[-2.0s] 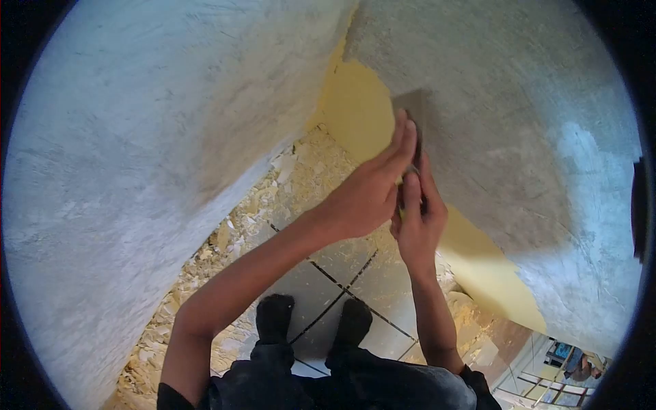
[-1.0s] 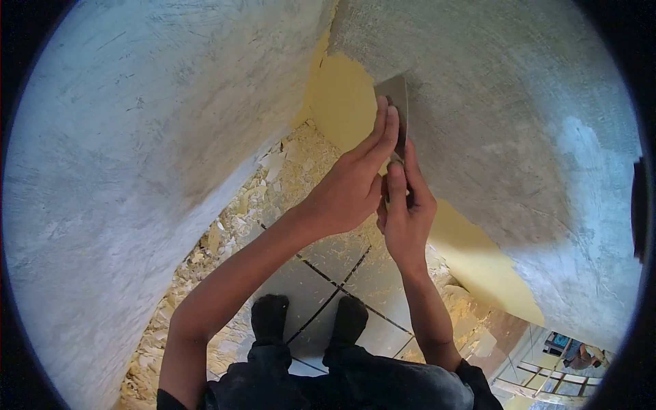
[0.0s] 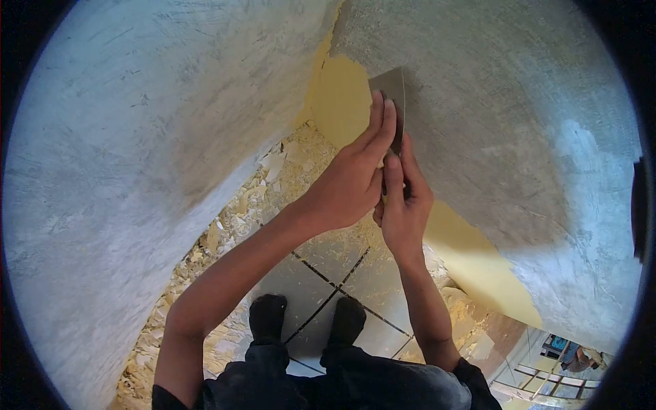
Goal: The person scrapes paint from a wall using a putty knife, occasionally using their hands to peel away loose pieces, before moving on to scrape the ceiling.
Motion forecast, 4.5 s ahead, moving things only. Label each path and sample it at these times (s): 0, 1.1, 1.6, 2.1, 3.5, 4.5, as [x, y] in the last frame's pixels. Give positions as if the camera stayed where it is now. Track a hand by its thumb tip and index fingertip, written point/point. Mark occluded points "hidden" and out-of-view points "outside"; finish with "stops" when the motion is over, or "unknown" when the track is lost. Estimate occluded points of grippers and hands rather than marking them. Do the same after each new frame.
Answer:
putty knife with black and yellow handle: [396, 148] [398, 154] [396, 153] [390, 146] [392, 144] [387, 133]
left hand: [383, 156]/[393, 97] [373, 155]/[390, 101] [363, 158]/[389, 98] [364, 150]/[383, 87] [362, 161]/[387, 100] [362, 142]/[379, 84]
right hand: [392, 161]/[398, 132] [391, 171]/[398, 145] [385, 161]/[393, 133] [382, 159]/[390, 127] [381, 155]/[390, 126] [377, 148]/[386, 118]

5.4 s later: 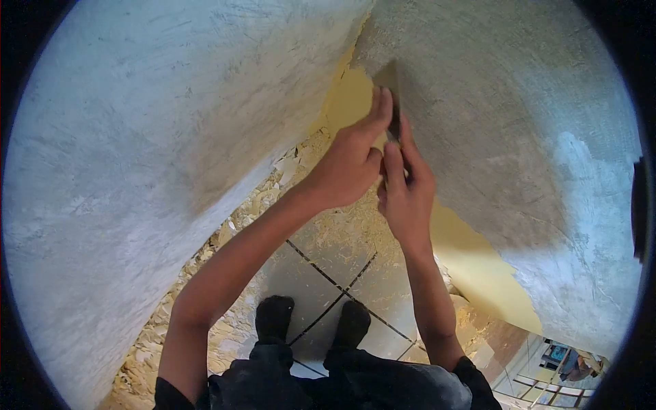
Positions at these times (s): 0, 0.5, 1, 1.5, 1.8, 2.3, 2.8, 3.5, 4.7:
putty knife with black and yellow handle: [394, 134] [384, 122] [389, 130] [378, 121] [380, 125] [376, 188] [375, 241] [428, 220] [427, 186]
left hand: [368, 147]/[385, 91] [366, 138]/[373, 83] [368, 144]/[381, 89] [365, 132]/[369, 82] [367, 140]/[373, 90] [343, 167]/[351, 130] [311, 181]/[317, 174] [425, 224]/[426, 183] [427, 191]/[427, 149]
right hand: [393, 151]/[402, 123] [382, 140]/[391, 108] [386, 149]/[395, 120] [378, 138]/[384, 107] [378, 141]/[384, 112] [373, 206]/[377, 178] [382, 253]/[378, 228] [429, 233]/[426, 206] [424, 204]/[424, 179]

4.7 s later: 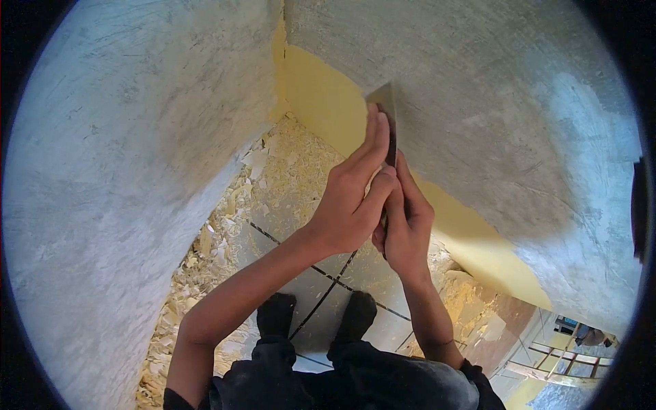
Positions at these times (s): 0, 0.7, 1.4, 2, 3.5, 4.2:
putty knife with black and yellow handle: [392, 162] [390, 153] [397, 160] [384, 142] [378, 158] [384, 190]
left hand: [390, 169]/[385, 119] [379, 163]/[381, 114] [387, 159]/[382, 107] [387, 155]/[375, 101] [362, 139]/[353, 105] [390, 195]/[379, 149]
right hand: [391, 184]/[390, 154] [391, 170]/[388, 144] [390, 177]/[391, 148] [387, 170]/[389, 140] [375, 172]/[379, 140] [388, 199]/[385, 170]

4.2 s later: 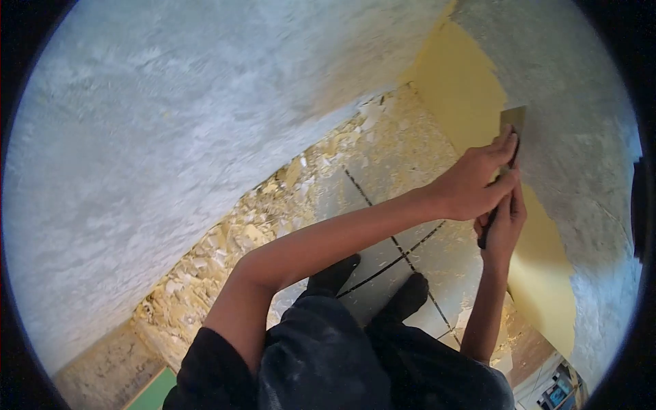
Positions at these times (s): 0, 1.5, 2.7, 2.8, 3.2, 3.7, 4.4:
putty knife with black and yellow handle: [504, 171] [517, 166] [513, 120] [508, 113] [516, 122] [518, 131] [508, 122]
left hand: [515, 174]/[510, 135] [524, 177]/[522, 129] [522, 130]/[519, 93] [514, 114]/[505, 79] [523, 131]/[523, 94] [529, 130]/[528, 93] [517, 116]/[511, 81]
right hand: [504, 181]/[504, 158] [514, 181]/[522, 153] [509, 153]/[506, 135] [500, 145]/[497, 125] [503, 155]/[504, 137] [515, 143]/[512, 125] [505, 138]/[511, 114]

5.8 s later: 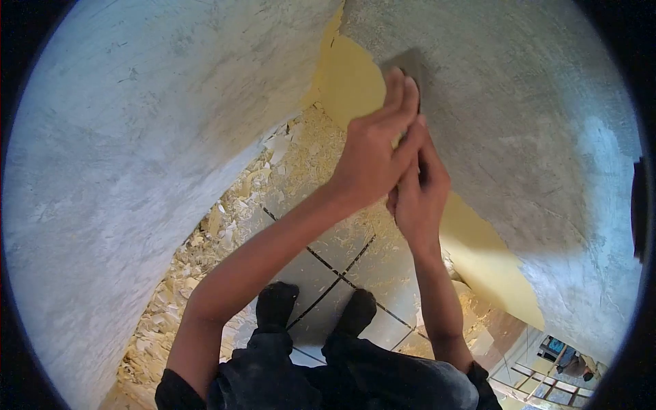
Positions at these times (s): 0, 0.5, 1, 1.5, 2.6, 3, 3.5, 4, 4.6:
putty knife with black and yellow handle: [409, 127] [409, 121] [404, 121] [393, 109] [380, 92] [370, 91] [370, 91] [360, 92] [379, 90]
left hand: [420, 121]/[411, 79] [417, 109]/[407, 66] [412, 108]/[402, 69] [400, 98]/[386, 61] [393, 91]/[381, 52] [376, 80]/[362, 54] [376, 82]/[364, 55] [371, 81]/[355, 52] [358, 113]/[351, 78]
right hand: [404, 145]/[407, 120] [403, 138]/[404, 110] [398, 138]/[401, 110] [385, 130]/[387, 103] [378, 120]/[381, 97] [366, 116]/[367, 91] [366, 112]/[367, 88] [360, 107]/[360, 86] [380, 100]/[380, 76]

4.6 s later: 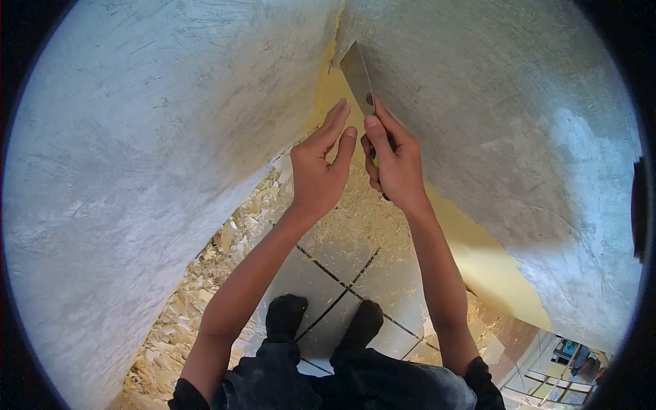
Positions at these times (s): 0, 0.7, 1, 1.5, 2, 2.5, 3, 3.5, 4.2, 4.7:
putty knife with black and yellow handle: [369, 112] [366, 99] [359, 103] [370, 104] [362, 113] [358, 199] [368, 216] [402, 197] [414, 193] [411, 186]
left hand: [352, 133]/[344, 103] [337, 142]/[339, 112] [325, 145]/[327, 113] [320, 150]/[322, 117] [320, 151]/[322, 118] [340, 162]/[330, 127] [361, 189]/[364, 163] [397, 194]/[399, 161] unknown
right hand: [369, 121]/[370, 98] [370, 104]/[370, 83] [359, 117]/[360, 97] [359, 118]/[363, 89] [355, 120]/[358, 96] [358, 206]/[362, 182] [372, 237]/[366, 207] [407, 215]/[403, 193] [418, 206]/[413, 185] [413, 202]/[407, 181]

